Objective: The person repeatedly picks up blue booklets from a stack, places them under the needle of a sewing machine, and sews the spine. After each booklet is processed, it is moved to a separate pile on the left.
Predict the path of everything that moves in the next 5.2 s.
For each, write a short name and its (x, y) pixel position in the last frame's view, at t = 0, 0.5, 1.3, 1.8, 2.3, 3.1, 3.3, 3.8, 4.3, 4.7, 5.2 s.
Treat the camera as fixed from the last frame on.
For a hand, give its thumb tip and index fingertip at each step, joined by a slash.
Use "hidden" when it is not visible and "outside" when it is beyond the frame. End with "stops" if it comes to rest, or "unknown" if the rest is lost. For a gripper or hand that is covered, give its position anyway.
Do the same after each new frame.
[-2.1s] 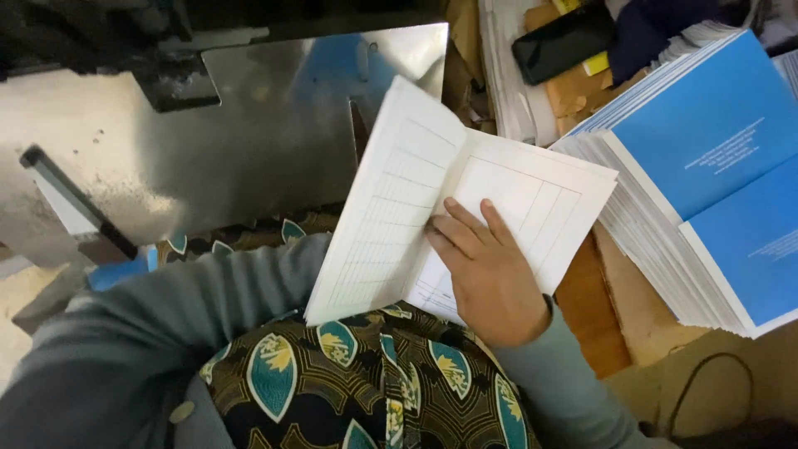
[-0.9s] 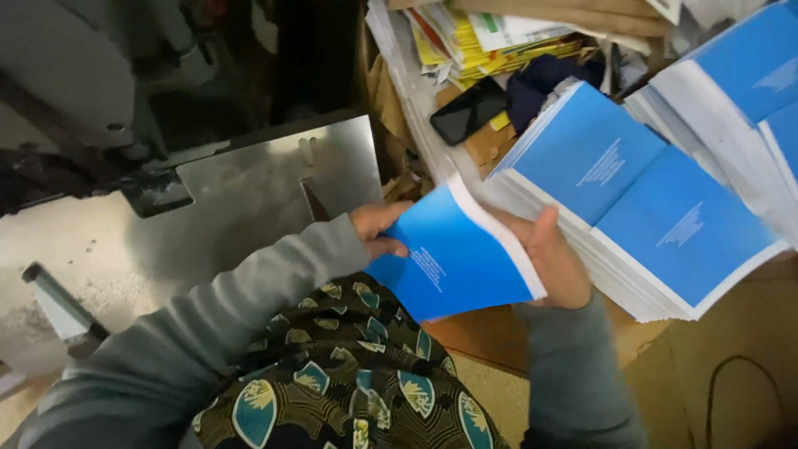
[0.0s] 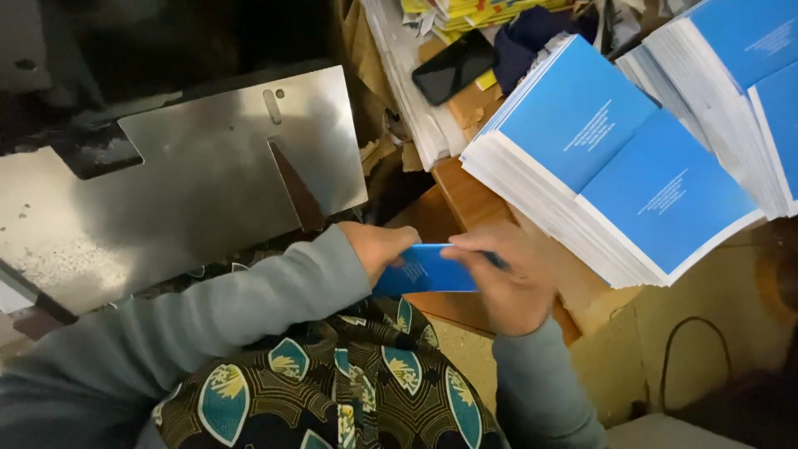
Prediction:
blue booklet: (426, 268) (423, 284) (390, 249) (380, 250) (393, 236) (354, 224) (353, 215) (324, 200) (290, 146) (144, 184) (56, 214)
left hand: (388, 278)/(408, 237) (343, 270)/(365, 252) (303, 247)/(325, 225) (300, 250)/(317, 230) (301, 242)/(324, 227) (261, 228)/(267, 208) (266, 248)/(249, 216) (263, 200)/(242, 236) (214, 127)/(225, 141) (29, 189)/(22, 219) outside
right hand: (447, 250)/(460, 243) (482, 245)/(486, 242) (401, 290)/(416, 292) (380, 299)/(378, 303) (369, 277)/(411, 269) (443, 198)/(459, 224) (444, 186)/(471, 195) (422, 184)/(436, 126) (354, 117)/(368, 101) (215, 117)/(243, 92) (121, 123)/(120, 120)

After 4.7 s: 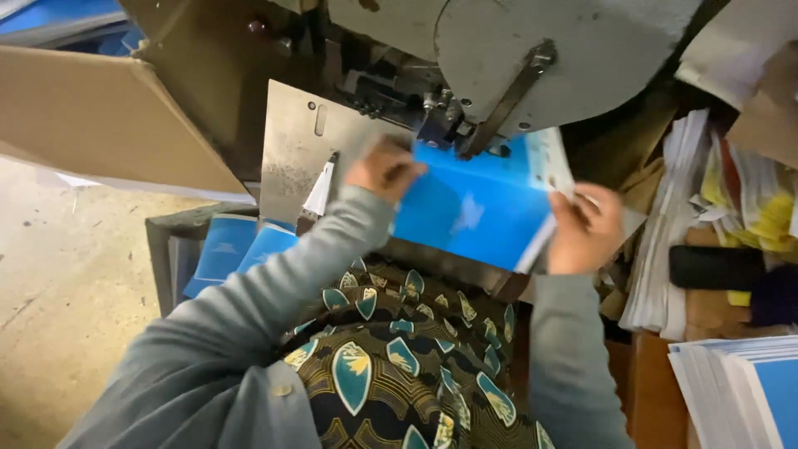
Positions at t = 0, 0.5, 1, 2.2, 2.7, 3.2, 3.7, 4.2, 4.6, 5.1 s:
blue booklet: (476, 200) (410, 179) (460, 200) (146, 259) (206, 268) hidden hidden hidden hidden hidden
left hand: (427, 163)/(406, 175) (360, 123)/(340, 119) (429, 167)/(409, 158) (12, 299)/(9, 303) (195, 311)/(164, 309) (598, 308)/(650, 316) outside outside outside/(765, 440) (737, 424)/(733, 398)
right hand: (549, 189)/(586, 187) (497, 157)/(502, 156) (497, 155)/(500, 161) (314, 291)/(326, 310) (400, 299)/(399, 305) outside outside outside outside outside

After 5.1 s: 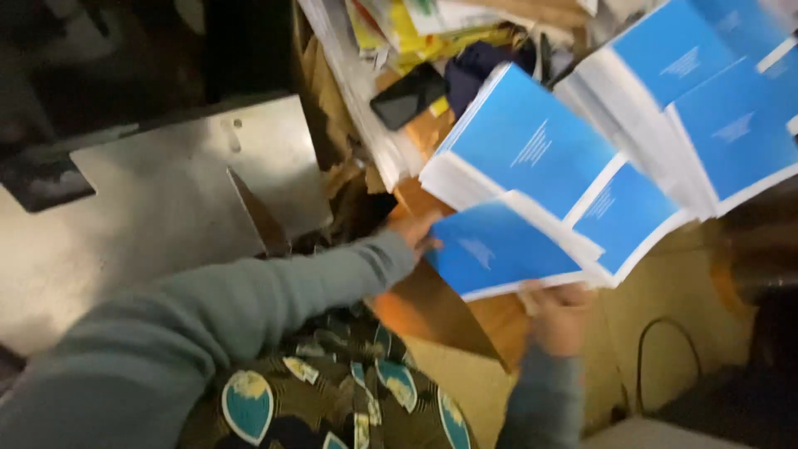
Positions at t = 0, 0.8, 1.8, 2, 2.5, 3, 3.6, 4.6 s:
blue booklet: (505, 247) (368, 192) (76, 234) (83, 230) (157, 209) (171, 313) (246, 297) (246, 297)
left hand: (456, 211)/(449, 194) (219, 211)/(232, 198) outside outside outside outside (385, 203)/(411, 185) (426, 140)/(426, 70)
right hand: (508, 279)/(543, 260) (417, 182)/(431, 211) (62, 156)/(75, 146) (66, 154)/(74, 146) (71, 173)/(62, 160) (123, 302)/(82, 285) (486, 225)/(492, 203) (560, 168)/(579, 142)

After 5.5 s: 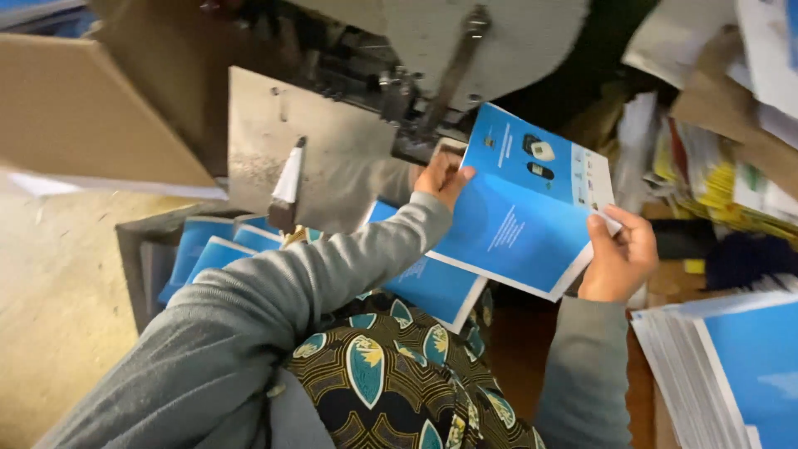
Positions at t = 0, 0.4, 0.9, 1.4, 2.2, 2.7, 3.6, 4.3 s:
blue booklet: (526, 202) (379, 166) (400, 173) (424, 188) (446, 301) (436, 295) (420, 285) (420, 285)
blue booklet: outside outside outside outside outside outside outside (599, 234)
left hand: (468, 168)/(461, 178) (316, 109)/(313, 109) (350, 128)/(332, 117) (382, 175)/(366, 153) (617, 302)/(632, 300) outside outside (511, 185)/(520, 185)
right hand: (590, 217)/(614, 206) (453, 146)/(465, 138) (453, 141)/(459, 137) (446, 151)/(456, 135) (511, 281)/(515, 265) outside unknown

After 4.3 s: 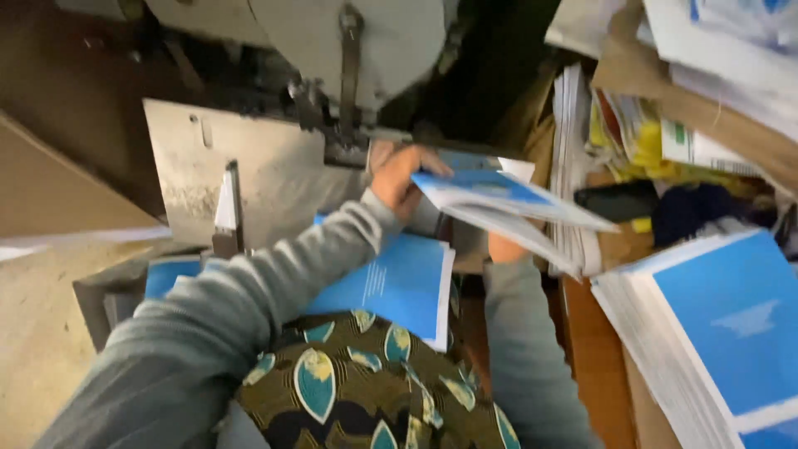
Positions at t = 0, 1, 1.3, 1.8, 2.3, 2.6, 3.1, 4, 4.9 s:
blue booklet: (505, 210) (506, 245) (495, 180) (375, 187) (324, 186) (367, 190) (372, 203) (391, 288) (391, 288)
blue booklet: (729, 318) (729, 318) (729, 318) (729, 318) (729, 318) (729, 318) (729, 318) (729, 318) outside
left hand: (433, 177)/(440, 176) (410, 204)/(404, 214) (411, 169)/(400, 189) (301, 165)/(304, 161) (251, 137)/(234, 136) (299, 161)/(283, 146) (321, 215)/(305, 204) (609, 288)/(643, 285) (701, 266)/(759, 232)
right hand: (481, 206)/(504, 195) (605, 248)/(614, 280) (566, 218)/(586, 211) (434, 163)/(450, 154) (380, 141)/(388, 141) (376, 140)/(380, 139) (360, 189)/(364, 145) (624, 324)/(641, 302) outside

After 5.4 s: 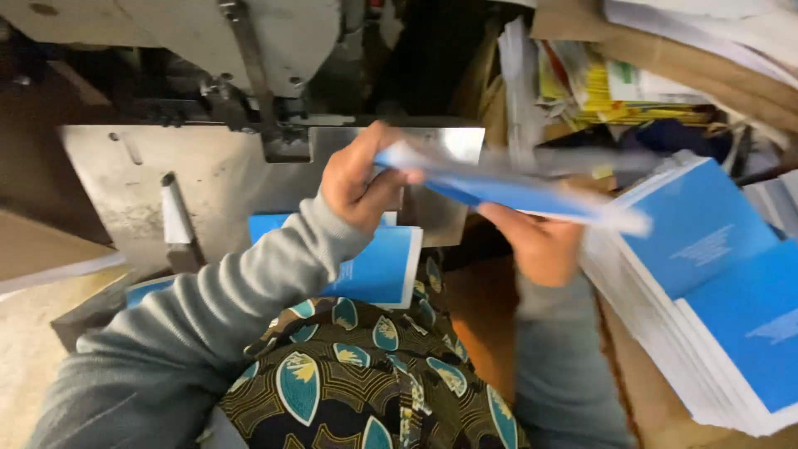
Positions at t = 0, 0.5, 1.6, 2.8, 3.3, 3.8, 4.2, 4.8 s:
blue booklet: (511, 190) (448, 178) (487, 103) (279, 176) (332, 182) (298, 234) (358, 281) (309, 234)
blue booklet: (754, 318) (754, 318) (754, 318) (754, 318) (754, 318) (754, 318) (754, 318) outside
left hand: (420, 167)/(413, 154) (365, 162)/(373, 156) (342, 133)/(327, 169) (179, 146)/(167, 142) (262, 173)/(234, 157) (192, 268)/(164, 262) (447, 244)/(453, 239) (703, 320)/(735, 295)
right hand: (499, 210)/(522, 157) (436, 181)/(471, 149) (553, 177)/(571, 161) (313, 125)/(318, 120) (315, 136)/(318, 128) (318, 224)/(295, 200) (403, 243)/(404, 239) outside

